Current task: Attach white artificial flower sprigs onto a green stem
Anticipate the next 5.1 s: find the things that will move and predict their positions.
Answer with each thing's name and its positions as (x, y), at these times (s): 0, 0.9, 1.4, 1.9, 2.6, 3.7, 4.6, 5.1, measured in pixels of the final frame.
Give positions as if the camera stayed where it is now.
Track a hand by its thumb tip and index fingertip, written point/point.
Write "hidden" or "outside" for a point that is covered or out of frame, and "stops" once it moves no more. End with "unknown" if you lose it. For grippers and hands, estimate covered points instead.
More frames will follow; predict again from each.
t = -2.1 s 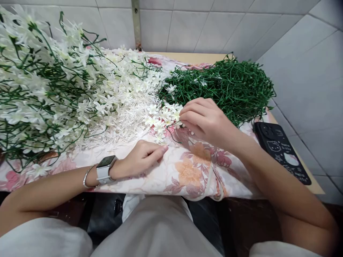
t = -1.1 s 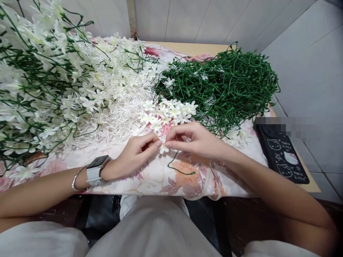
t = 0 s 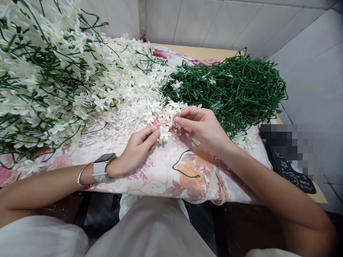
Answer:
white plastic stamen sprig: (174, 122) (173, 131) (173, 133) (173, 133) (172, 132) hidden hidden hidden
left hand: (162, 132)/(154, 146) (164, 134)/(161, 144) (164, 132)/(162, 142) (166, 137)/(167, 144) (162, 130)/(161, 139) (167, 142)/(168, 140) (167, 140)/(164, 147) (168, 140)/(167, 146)
right hand: (174, 121)/(177, 121) (177, 132)/(175, 136) (179, 133)/(176, 138) (176, 135)/(176, 138) (179, 131)/(186, 135) (172, 139)/(173, 134) (171, 137)/(170, 139) (173, 138)/(170, 136)

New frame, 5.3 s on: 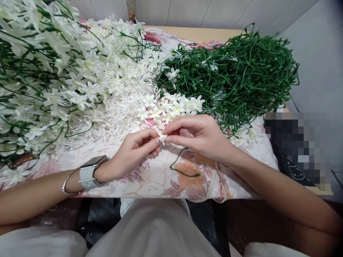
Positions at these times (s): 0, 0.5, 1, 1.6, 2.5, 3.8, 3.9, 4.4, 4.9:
green branched stem: (174, 168) (174, 168) (174, 168) (180, 156) (179, 113) (182, 118) stops
right hand: (167, 140)/(164, 136) (166, 144)/(166, 145) (169, 139)/(165, 135) (191, 152)/(192, 156) (170, 138)/(176, 136) (164, 138)/(172, 142) (165, 137)/(171, 143) (164, 142)/(171, 145) (172, 131)/(172, 140)

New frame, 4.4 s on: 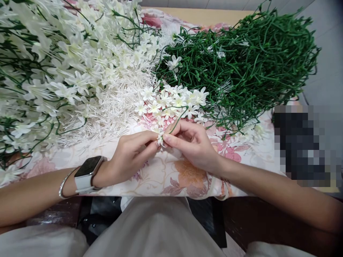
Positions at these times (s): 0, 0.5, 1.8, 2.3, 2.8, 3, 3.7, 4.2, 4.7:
green branched stem: (182, 114) (184, 113) (180, 112) (186, 114) (199, 133) (195, 109) (185, 107) (191, 110) (176, 110)
white artificial flower: (160, 139) (159, 133) (160, 139) (161, 140) (168, 153) (160, 136) (161, 138) (161, 139) (162, 144)
left hand: (157, 142)/(159, 148) (157, 137)/(159, 144) (157, 140)/(159, 147) (156, 143)/(157, 148) (161, 153)/(163, 157) (156, 142)/(157, 146) (157, 141)/(151, 153) (156, 142)/(149, 155) (155, 145)/(152, 155)
right hand: (163, 140)/(170, 143) (172, 128)/(172, 138) (162, 137)/(170, 140) (189, 110)/(192, 115) (198, 129)/(194, 128) (178, 136)/(175, 128) (167, 142)/(170, 139) (168, 139)/(175, 140) (166, 141)/(171, 143)

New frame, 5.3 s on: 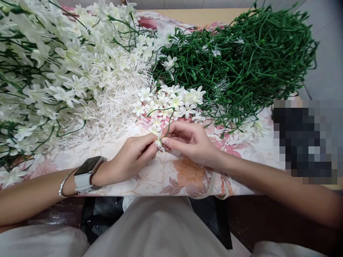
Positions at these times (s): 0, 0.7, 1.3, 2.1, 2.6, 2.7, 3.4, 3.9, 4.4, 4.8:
green branched stem: (171, 111) (194, 151) (182, 160) (183, 161) (183, 162) (183, 162) (182, 163) (185, 163) stops
white artificial flower: (159, 143) (166, 168) (167, 165) (166, 167) stops
white artificial flower: (154, 130) (154, 130) (156, 128) (157, 130) (158, 132) (158, 131) (159, 133) (162, 134) (162, 137) (164, 132)
left hand: (154, 144)/(150, 155) (154, 157)/(144, 168) (151, 136)/(150, 137) (152, 133)/(154, 132) (156, 135)/(155, 136) (156, 135)/(155, 136) (159, 140)/(158, 142) (155, 135)/(160, 135) (159, 141)/(161, 138) (162, 141)/(164, 140)
right hand: (162, 142)/(167, 142) (187, 148)/(191, 151) (165, 141)/(170, 141) (170, 137)/(165, 140) (167, 135)/(165, 139) (167, 135)/(166, 139) (167, 138)/(167, 142) (170, 137)/(171, 144) (170, 139)/(165, 139) (173, 135)/(168, 140)

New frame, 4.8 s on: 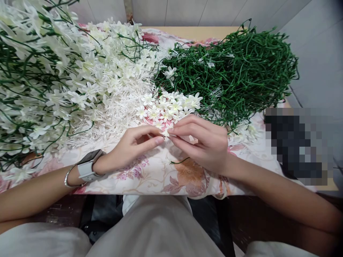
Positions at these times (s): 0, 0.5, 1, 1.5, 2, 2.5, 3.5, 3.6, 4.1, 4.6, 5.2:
green branched stem: (185, 158) (187, 158) (186, 158) (183, 159) (188, 157) (189, 155) (181, 155) stops
white artificial flower: (166, 132) (168, 129) (166, 129) (160, 127) (157, 129) (160, 133) (162, 135) (161, 135) (161, 136) (161, 134) (161, 132)
left hand: (164, 141)/(166, 141) (165, 143)/(170, 140) (160, 135)/(162, 133) (162, 136)/(160, 139) (158, 135)/(158, 136) (158, 140)/(157, 143) (159, 141)/(158, 143) (158, 140)/(158, 142) (159, 141)/(157, 145) (158, 139)/(157, 143) (160, 134)/(160, 133)
right hand: (174, 135)/(169, 139) (176, 130)/(177, 136) (173, 134)/(173, 139) (167, 137)/(162, 138) (186, 137)/(186, 142) (181, 136)/(179, 139) (173, 135)/(170, 140) (172, 135)/(169, 140) (169, 136)/(166, 141) (168, 135)/(165, 138) (168, 135)/(166, 136)

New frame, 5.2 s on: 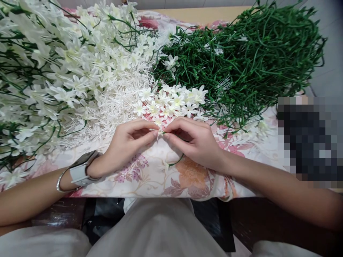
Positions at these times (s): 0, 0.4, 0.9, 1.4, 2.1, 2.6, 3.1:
white artificial flower: (166, 166) (165, 167) (165, 168) (164, 166) (160, 168) (158, 175) (162, 175)
right hand: (168, 134)/(166, 136) (168, 134)/(167, 137) (168, 133)/(165, 135) (165, 132)/(164, 133) (166, 134)/(163, 131) (165, 135)/(167, 144) (165, 137)/(166, 143)

